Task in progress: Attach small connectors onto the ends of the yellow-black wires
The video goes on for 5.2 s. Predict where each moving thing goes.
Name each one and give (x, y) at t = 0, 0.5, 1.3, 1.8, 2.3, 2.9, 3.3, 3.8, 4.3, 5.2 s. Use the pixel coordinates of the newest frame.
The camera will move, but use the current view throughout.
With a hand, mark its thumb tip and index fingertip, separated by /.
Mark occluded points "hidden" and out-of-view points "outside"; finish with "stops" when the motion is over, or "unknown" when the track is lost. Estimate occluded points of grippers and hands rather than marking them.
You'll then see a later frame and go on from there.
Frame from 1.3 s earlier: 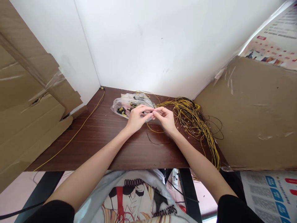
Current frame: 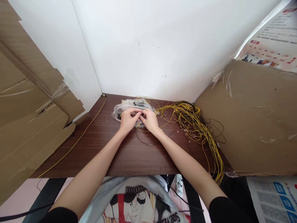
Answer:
right hand: (139, 115)/(138, 116) (148, 112)/(147, 113) (144, 116)/(146, 112) (144, 116)/(145, 113) (145, 116)/(146, 112) (146, 114)/(145, 112) (146, 113)/(145, 111) (146, 114)/(145, 111) (146, 114)/(145, 113) (145, 115)/(145, 115)

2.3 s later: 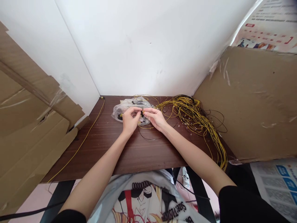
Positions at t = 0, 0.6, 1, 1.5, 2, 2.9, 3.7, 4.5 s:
small yellow connector: (142, 112) (143, 112) (143, 111) (144, 110) (143, 111) (143, 111) (144, 110) (136, 107)
left hand: (141, 112)/(143, 110) (142, 113)/(142, 110) (143, 113)/(142, 111) (144, 112)/(141, 111) (143, 112)/(141, 112) (144, 114)/(142, 114) (145, 114)/(143, 109) (137, 109)/(136, 106)
right hand: (144, 114)/(145, 110) (145, 112)/(144, 110) (145, 111)/(144, 109) (145, 111)/(143, 109) (145, 112)/(143, 110) (144, 113)/(144, 113) (145, 111)/(144, 111) (145, 117)/(143, 116)

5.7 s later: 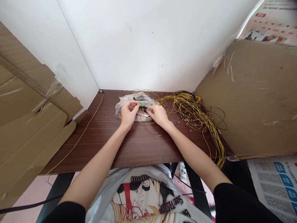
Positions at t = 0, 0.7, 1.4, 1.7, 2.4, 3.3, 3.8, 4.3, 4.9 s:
right hand: (148, 111)/(146, 112) (146, 113)/(144, 111) (145, 108)/(144, 107) (149, 109)/(144, 110) (147, 112)/(139, 111) (147, 110)/(139, 110) (148, 103)/(148, 101) (145, 106)/(145, 104) (145, 107)/(144, 105)

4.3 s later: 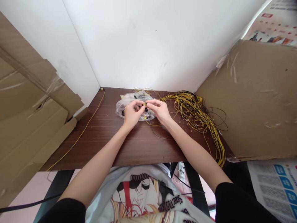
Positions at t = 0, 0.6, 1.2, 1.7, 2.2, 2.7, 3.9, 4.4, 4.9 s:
right hand: (147, 105)/(147, 102) (146, 106)/(145, 104) (146, 107)/(145, 105) (146, 107)/(145, 105) (146, 107)/(146, 104) (146, 105)/(146, 105) (146, 106)/(146, 108) (148, 104)/(148, 106) (145, 109)/(147, 112)

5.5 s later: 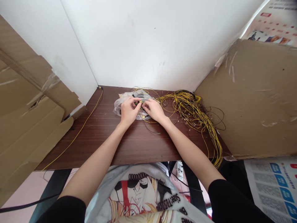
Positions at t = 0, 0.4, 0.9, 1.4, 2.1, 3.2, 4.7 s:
right hand: (144, 107)/(142, 108) (144, 101)/(143, 102) (143, 102)/(143, 102) (144, 103)/(143, 102) (144, 103)/(143, 103) (144, 103)/(145, 102) (144, 106)/(144, 105)

